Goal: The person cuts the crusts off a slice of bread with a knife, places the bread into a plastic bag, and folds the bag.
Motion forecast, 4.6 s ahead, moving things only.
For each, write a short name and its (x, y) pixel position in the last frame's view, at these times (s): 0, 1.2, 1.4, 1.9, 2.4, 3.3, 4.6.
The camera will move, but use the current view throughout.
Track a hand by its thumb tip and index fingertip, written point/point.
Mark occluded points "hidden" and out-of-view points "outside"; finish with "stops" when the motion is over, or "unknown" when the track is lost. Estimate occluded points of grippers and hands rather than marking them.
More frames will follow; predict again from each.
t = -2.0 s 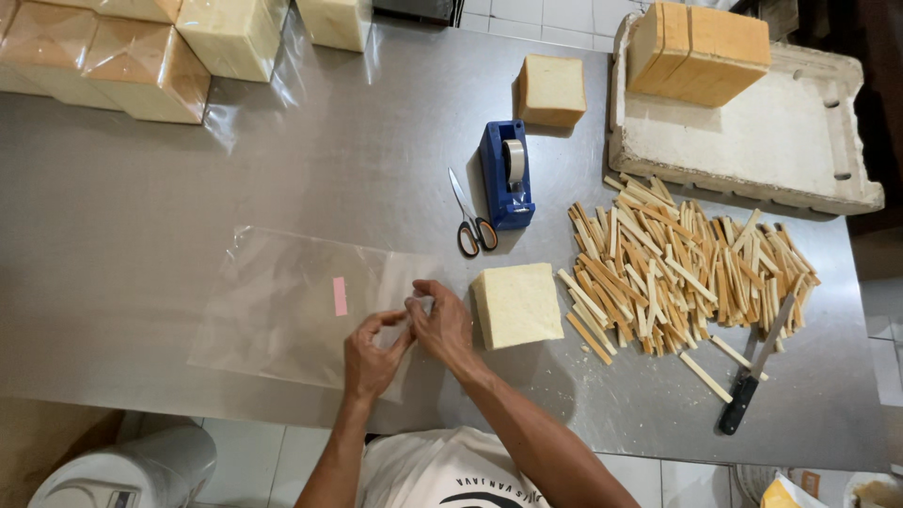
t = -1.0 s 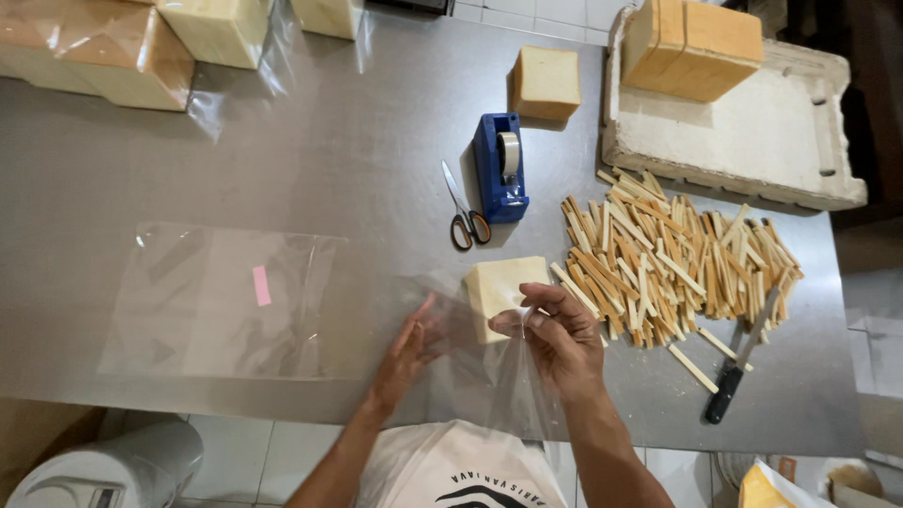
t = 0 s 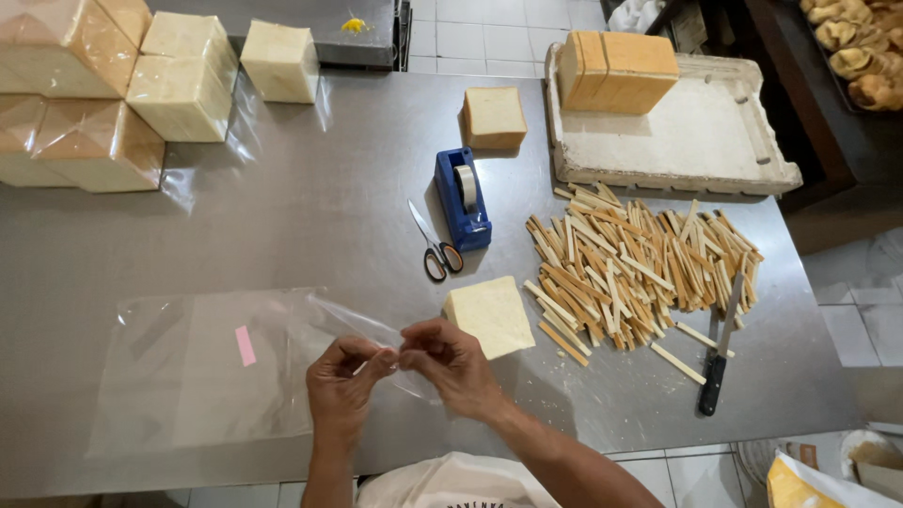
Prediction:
single clear plastic bag: (370, 346) (410, 300) (421, 304) (424, 301) (458, 327) (478, 353) (384, 325)
left hand: (396, 362)/(380, 365) (475, 370)/(485, 349) (462, 366)/(477, 340) (498, 379)/(503, 357) (513, 438)/(499, 301) (407, 330)/(432, 302) (406, 440)/(349, 360)
right hand: (404, 366)/(402, 347) (453, 278)/(420, 269) (455, 274)/(424, 273) (478, 272)/(444, 258) (493, 283)/(449, 256) (468, 314)/(471, 301) (368, 400)/(359, 321)

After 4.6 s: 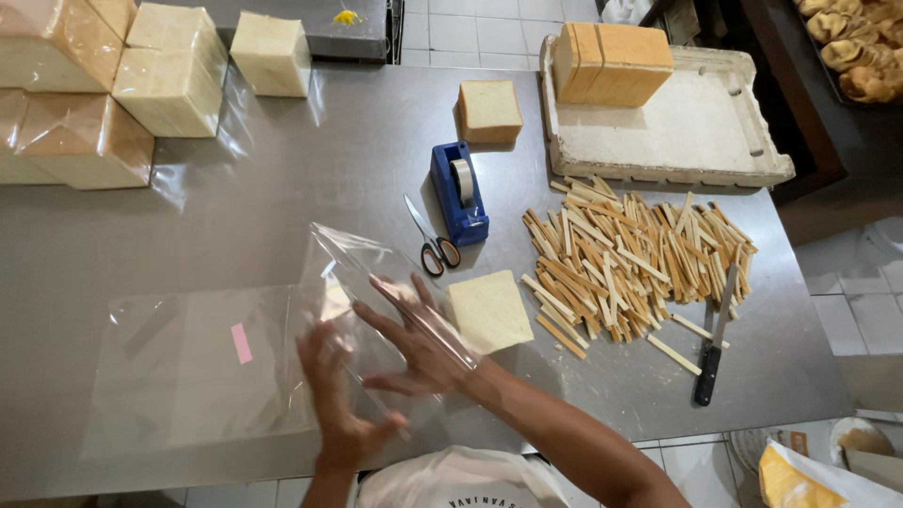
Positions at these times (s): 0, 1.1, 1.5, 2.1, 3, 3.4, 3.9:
crustless white bread stack: (490, 312) (488, 313) (476, 319) (482, 334) (468, 330) (480, 312) (477, 316)
single clear plastic bag: (381, 317) (366, 266) (366, 262) (360, 249) (361, 277) (370, 279) (377, 274)
left hand: (405, 433)/(347, 353) (374, 303)/(371, 315) (366, 301)/(386, 311) (359, 278)/(386, 265) (385, 347)/(429, 291) (402, 364)/(436, 299) (409, 350)/(431, 289)
right hand: (365, 393)/(356, 313) (486, 309)/(503, 304) (485, 314)/(494, 311) (519, 334)/(484, 332) (506, 317)/(457, 327) (518, 306)/(470, 314) (510, 320)/(477, 319)

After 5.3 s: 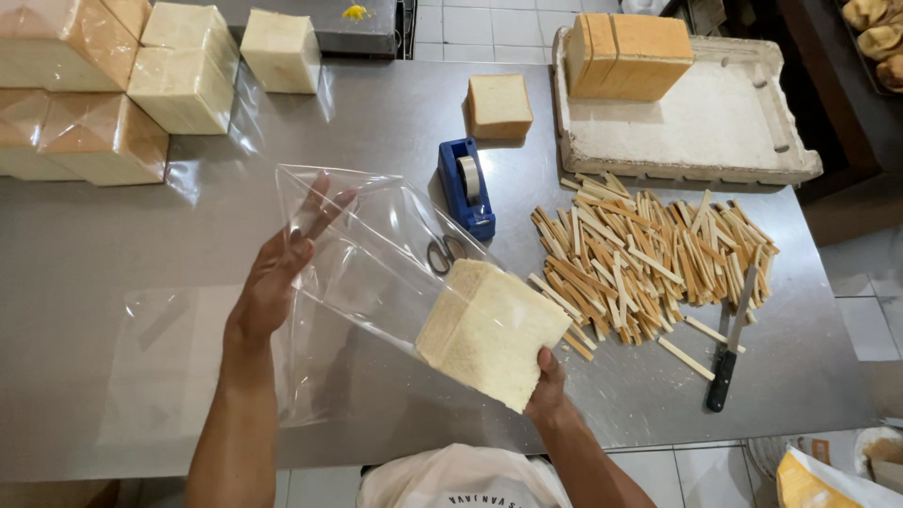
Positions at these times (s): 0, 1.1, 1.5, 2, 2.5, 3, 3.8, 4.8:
crustless white bread stack: (492, 334) (482, 329) (494, 314) (537, 256) (535, 246) (528, 245) (488, 322) (486, 333)
single clear plastic bag: (402, 268) (457, 317) (474, 300) (529, 239) (531, 242) (528, 251) (488, 330) (489, 347)
left hand: (305, 251)/(325, 193) (411, 315)/(422, 259) (419, 335)/(352, 244) (522, 345)/(501, 300) (493, 375)/(451, 326) (539, 389)/(550, 375) (445, 294)/(467, 259) (415, 319)/(473, 277)
right hand: (543, 354)/(505, 316) (539, 359)/(490, 331) (548, 360)/(483, 311) (585, 309)/(548, 261) (573, 298)/(542, 253) (567, 290)/(537, 250) (520, 352)/(502, 321) (539, 377)/(521, 386)

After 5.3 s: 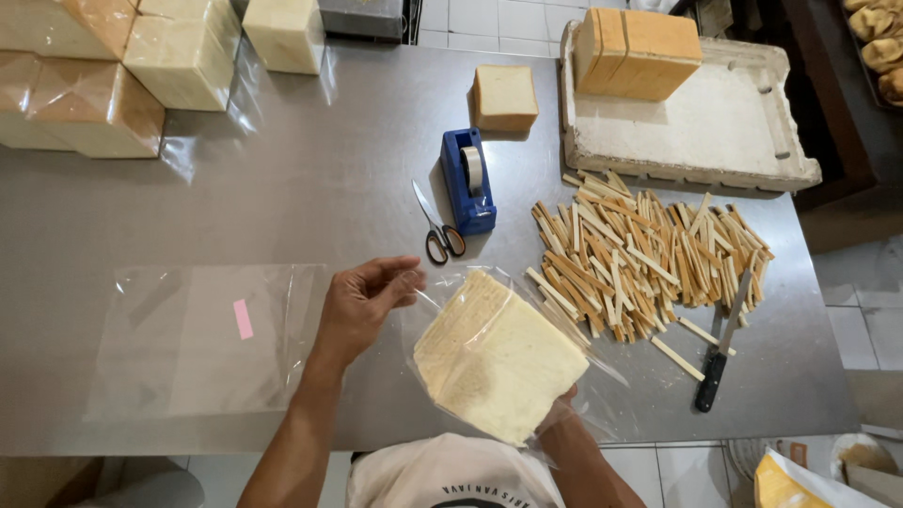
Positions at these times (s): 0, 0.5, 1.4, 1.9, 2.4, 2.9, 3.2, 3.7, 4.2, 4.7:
crustless white bread stack: (498, 358) (501, 364) (504, 350) (501, 359) (496, 367) (508, 359) (514, 373) (503, 390) (502, 380) (495, 374)
single clear plastic bag: (504, 361) (509, 368) (515, 363) (512, 369) (513, 378) (516, 371) (518, 382) stops
left hand: (416, 285)/(421, 269) (421, 291)/(421, 271) (471, 335)/(480, 309) (406, 298)/(462, 289) (445, 363)/(478, 284) (473, 360)/(479, 303) (432, 343)/(467, 298) (452, 316)/(437, 298) (425, 321)/(422, 286) (484, 392)/(455, 305)
right hand: (561, 387)/(548, 372) (576, 409)/(532, 369) (548, 385)/(510, 354) (551, 401)/(525, 369) (546, 385)/(507, 339) (554, 408)/(494, 336) (567, 415)/(541, 361) (558, 389)/(569, 358) (563, 408)/(531, 357) (552, 418)/(507, 353)

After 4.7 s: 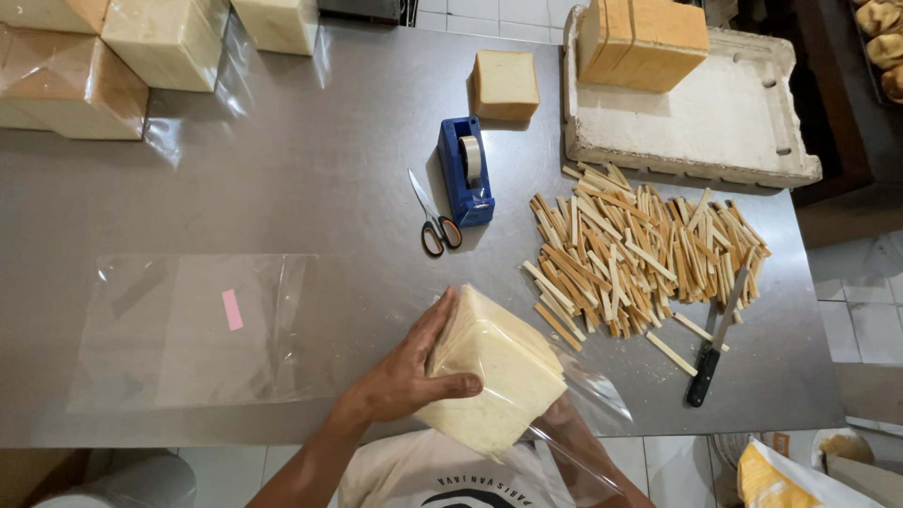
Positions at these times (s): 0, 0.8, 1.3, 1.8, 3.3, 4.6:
crustless white bread stack: (491, 371) (476, 382) (433, 365) (456, 339) (437, 321) (438, 333)
single clear plastic bag: (514, 388) (504, 395) (453, 366) (480, 349) (451, 329) (442, 334)
left hand: (480, 392)/(451, 299) (464, 409)/(444, 310) (383, 355)/(425, 343) (409, 335)/(434, 324) (395, 346)/(392, 309) (397, 381)/(390, 313)
right hand: (548, 417)/(503, 348) (538, 424)/(491, 388) (536, 407)/(517, 339) (477, 346)/(464, 337) (453, 369)/(460, 318) (452, 405)/(478, 315)

